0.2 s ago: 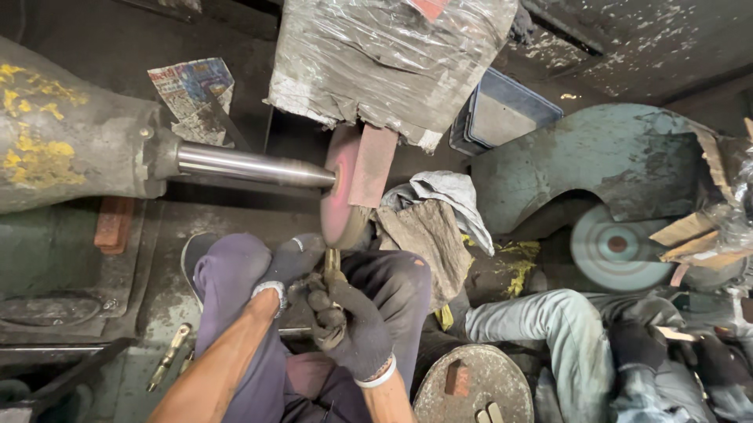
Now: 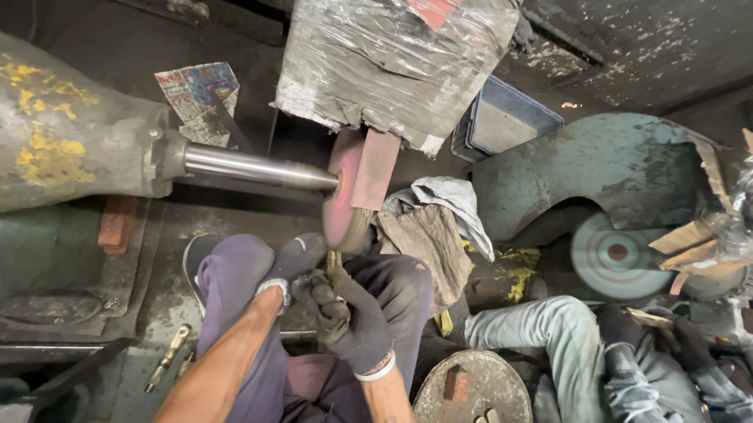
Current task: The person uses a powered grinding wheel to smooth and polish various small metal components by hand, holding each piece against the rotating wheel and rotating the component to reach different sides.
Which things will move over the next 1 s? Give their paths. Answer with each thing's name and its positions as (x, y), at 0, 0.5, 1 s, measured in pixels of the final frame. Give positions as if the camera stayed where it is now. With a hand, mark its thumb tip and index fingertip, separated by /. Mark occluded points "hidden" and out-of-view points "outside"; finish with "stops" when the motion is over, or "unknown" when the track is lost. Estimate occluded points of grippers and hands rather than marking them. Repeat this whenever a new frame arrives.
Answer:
brass metal handle: (334, 289) (320, 344) (318, 397)
left hand: (322, 241)/(325, 241) (308, 276)/(321, 270) (310, 342)/(326, 318)
right hand: (341, 279)/(332, 275) (310, 338)/(297, 323) outside/(282, 399)

